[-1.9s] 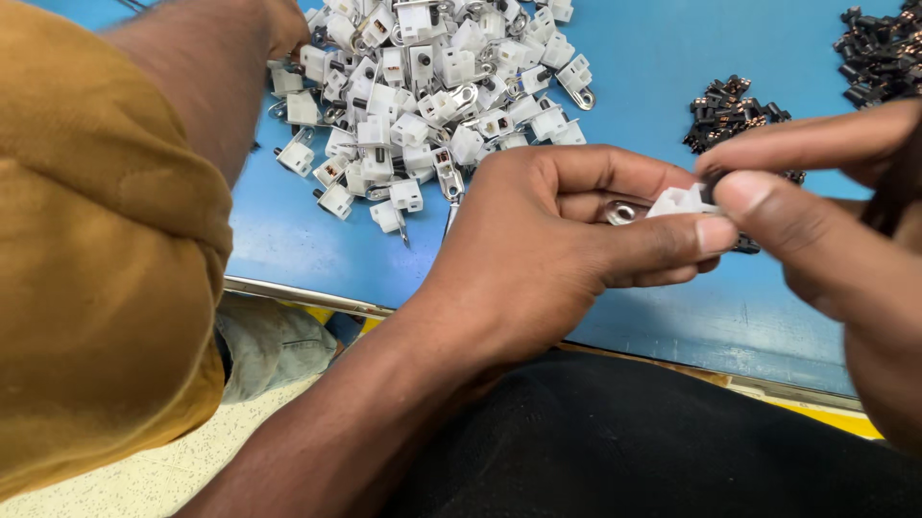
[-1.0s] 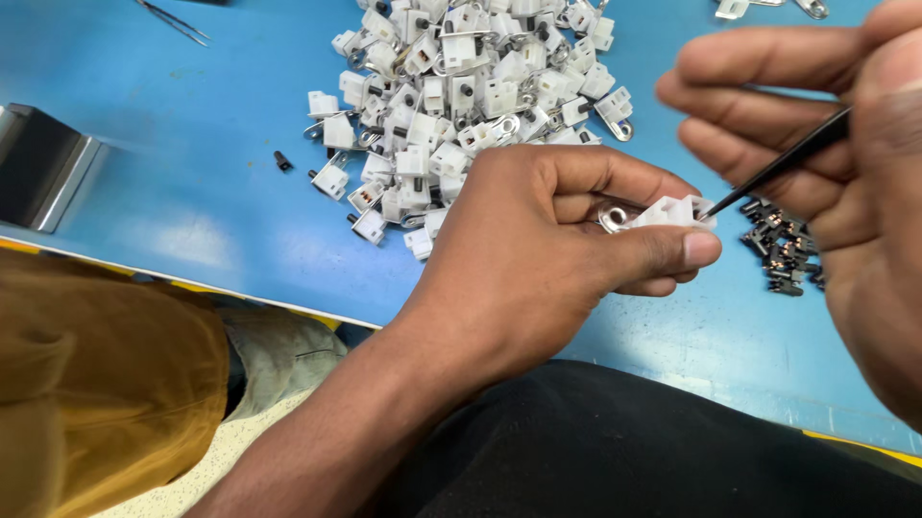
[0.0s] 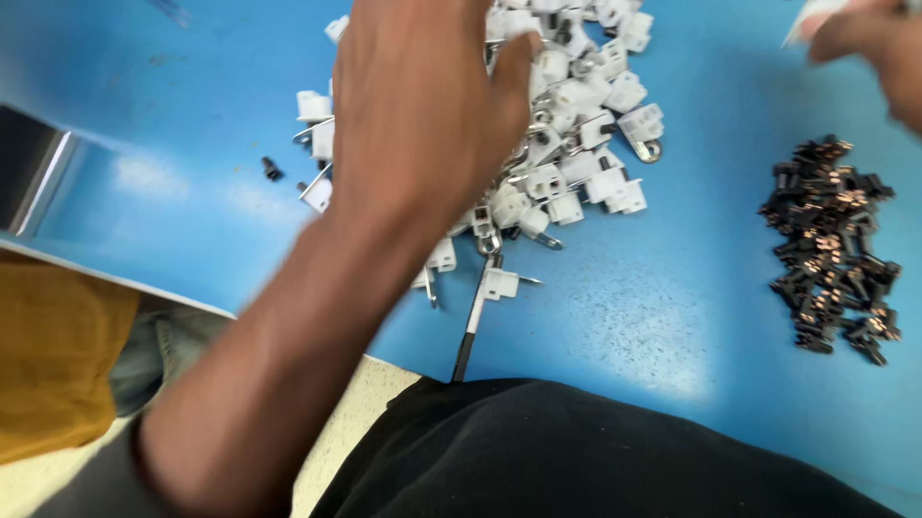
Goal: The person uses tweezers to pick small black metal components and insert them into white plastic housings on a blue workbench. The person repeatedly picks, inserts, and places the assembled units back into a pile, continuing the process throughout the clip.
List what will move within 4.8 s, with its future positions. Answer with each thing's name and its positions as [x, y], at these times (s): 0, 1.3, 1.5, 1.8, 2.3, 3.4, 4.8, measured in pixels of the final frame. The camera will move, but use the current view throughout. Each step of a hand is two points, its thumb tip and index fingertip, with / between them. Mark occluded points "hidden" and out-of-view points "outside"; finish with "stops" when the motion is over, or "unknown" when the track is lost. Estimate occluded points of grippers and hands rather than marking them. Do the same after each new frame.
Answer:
black tweezers: hidden [836, 350] outside outside outside hidden outside
white plastic housing with metal tab: hidden [710, 392] [742, 378] [749, 328] [745, 308] hidden hidden
left hand: [518, 59]/[494, 7] [765, 463]/[722, 387] [806, 454]/[740, 384] [794, 367]/[756, 330] [801, 370]/[750, 326] [523, 40]/[504, 27] [731, 472]/[718, 419]
right hand: [773, 15]/[761, 18] [785, 368]/[791, 341] [835, 311]/[830, 287] [805, 346]/[835, 318] outside unknown

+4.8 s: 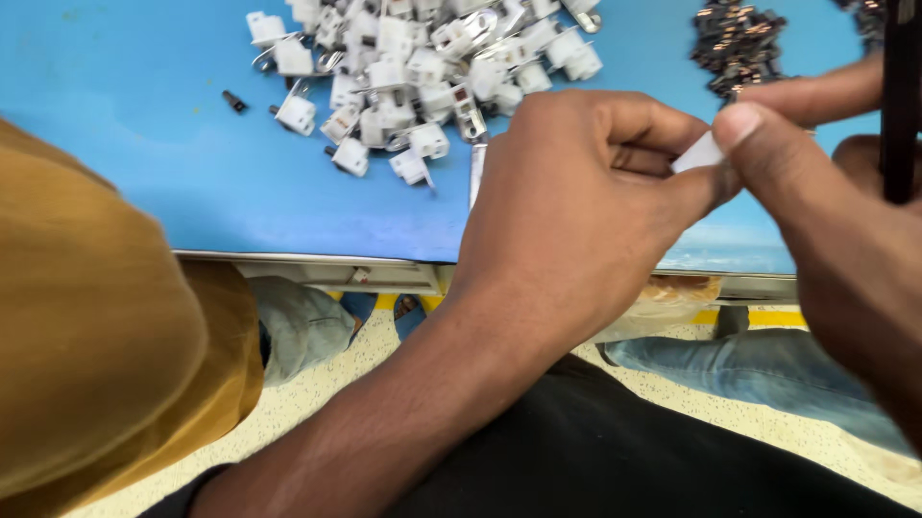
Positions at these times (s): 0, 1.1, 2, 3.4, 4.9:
black tweezers: [900, 101] outside hidden [844, 11] hidden
white plastic housing with metal tab: [700, 152] [842, 183] hidden hidden hidden
white plastic housing with metal tab: hidden hidden outside [714, 32] hidden
left hand: [736, 170]/[711, 162] [875, 201]/[840, 187] outside [749, 40]/[718, 48] outside
right hand: [761, 147]/[767, 136] outside outside [769, 33]/[783, 20] outside

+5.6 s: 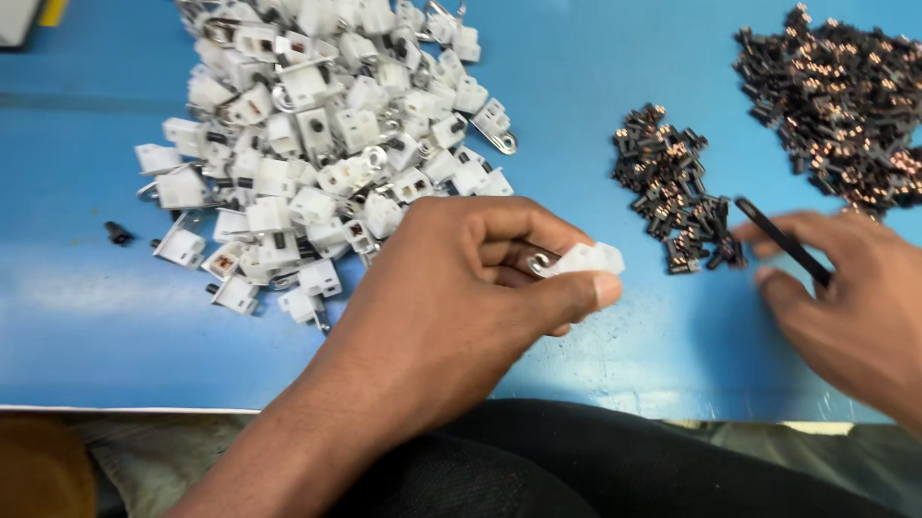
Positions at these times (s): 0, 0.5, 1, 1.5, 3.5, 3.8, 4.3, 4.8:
black tweezers: [785, 242] [791, 259] [818, 273] [844, 140] hidden [655, 210] [781, 258] [863, 176]
white plastic housing with metal tab: [583, 260] [604, 243] [630, 252] [633, 216] hidden hidden hidden hidden
white plastic housing with metal tab: hidden hidden hidden hidden hidden [530, 176] [580, 236] [612, 237]
small black and copper component: hidden [736, 274] [708, 241] [660, 183] hidden hidden hidden hidden
left hand: [594, 293]/[576, 281] [638, 275]/[612, 254] [652, 286]/[622, 264] [669, 243]/[645, 223] [316, 22]/[300, 44] [567, 159]/[561, 216] [621, 256]/[609, 265] [657, 267]/[633, 265]
right hand: [760, 271]/[749, 229] [731, 293]/[758, 269] [747, 290]/[762, 286] [691, 185]/[707, 162] [596, 20]/[605, 24] [627, 228]/[629, 199] [715, 278]/[739, 272] [723, 186]/[721, 185]

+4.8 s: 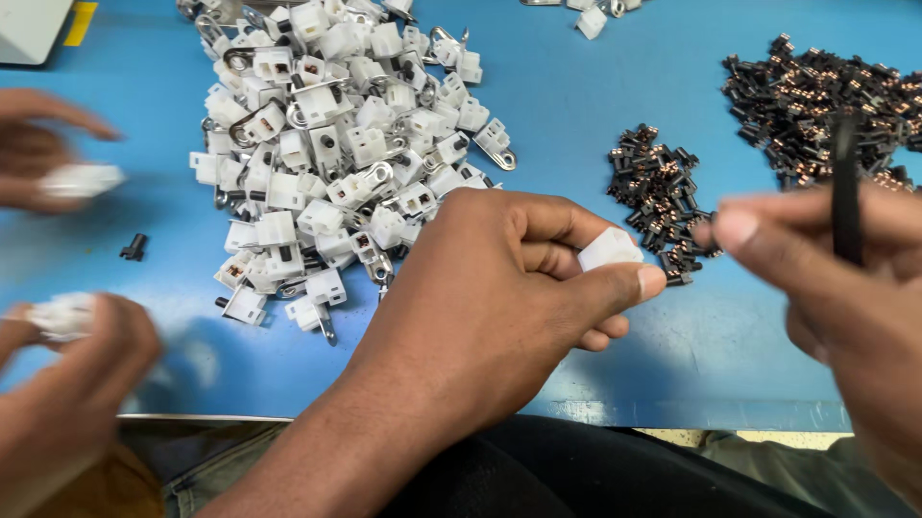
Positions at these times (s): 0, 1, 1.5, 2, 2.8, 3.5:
black tweezers: [846, 194] [698, 133] [660, 78] [682, 149] [721, 273] [697, 288]
white plastic housing with metal tab: [609, 250] [616, 219] [482, 40] [586, 31] hidden hidden
small black and copper component: [706, 230] [625, 210] hidden hidden hidden hidden
left hand: [653, 279]/[630, 278] [665, 246]/[647, 242] [493, 73]/[450, 109] unknown
right hand: [715, 203]/[713, 202] [766, 18]/[634, 49] [691, 24]/[672, 31] [591, 37]/[607, 44] [666, 297]/[690, 297] [636, 301]/[666, 279]

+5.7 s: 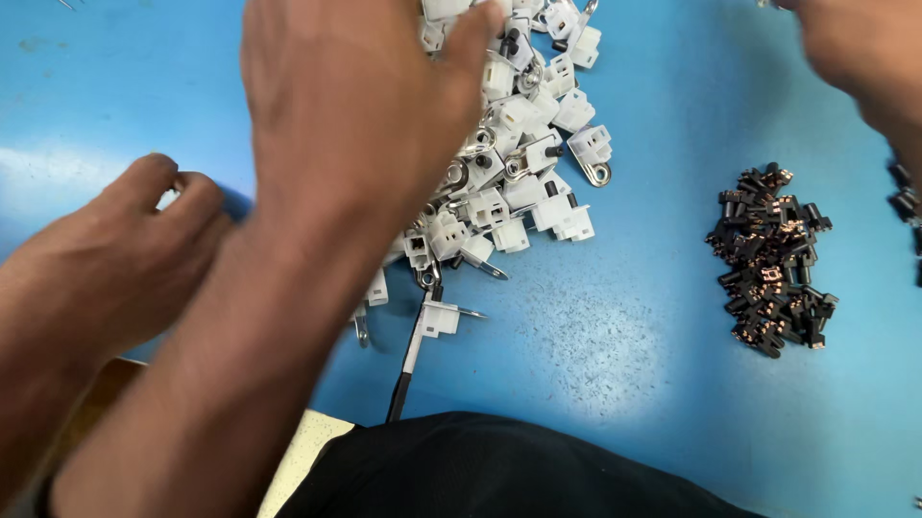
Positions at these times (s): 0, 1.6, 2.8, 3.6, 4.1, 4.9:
black tweezers: hidden [784, 368] [789, 365] [790, 371] [789, 372] outside
white plastic housing with metal tab: hidden hidden hidden [534, 362] [615, 368] [745, 280]
left hand: [490, 31]/[425, 12] [636, 27]/[590, 22] [421, 77]/[402, 74] [567, 383]/[557, 330] [654, 426]/[645, 365] [789, 318]/[746, 300]
right hand: outside [736, 355]/[777, 345] [740, 357]/[781, 348] [737, 359]/[778, 347] [722, 377]/[756, 354] [797, 264]/[804, 250]

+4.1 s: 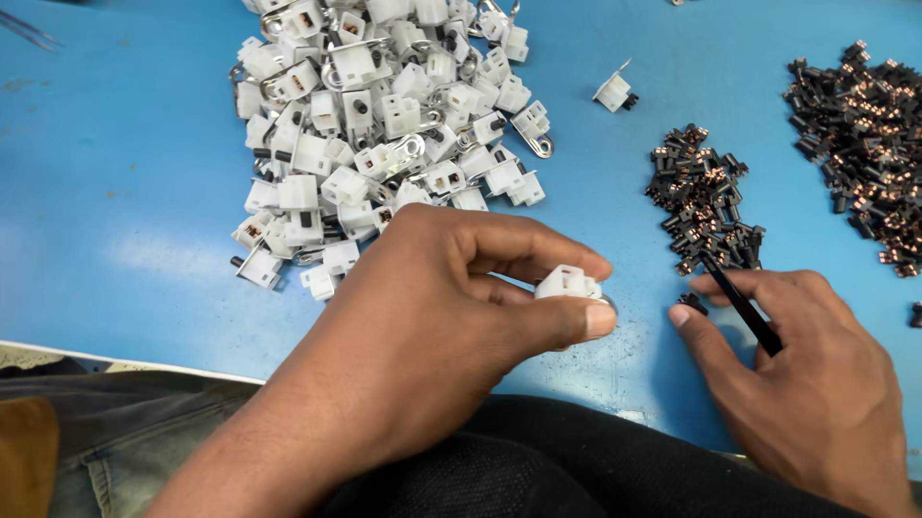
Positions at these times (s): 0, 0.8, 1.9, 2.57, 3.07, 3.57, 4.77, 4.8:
black tweezers: [740, 305] [865, 131] [692, 84] [817, 138] [852, 153] [686, 63] outside outside
white plastic housing with metal tab: [571, 285] [656, 179] [598, 178] [226, 13] hidden hidden hidden hidden
white housing with protruding black insert: [614, 92] [614, 92] [614, 92] [614, 92] [614, 92] hidden [706, 249] [709, 249]
small black and copper component: [691, 301] hidden [598, 167] hidden hidden hidden hidden hidden
left hand: [605, 318]/[598, 285] [690, 196]/[663, 201] [646, 197]/[624, 186] [218, 9]/[233, 31] [322, 20]/[308, 40] unknown
right hand: [684, 320]/[711, 296] [693, 159]/[701, 156] outside/[634, 63] unknown

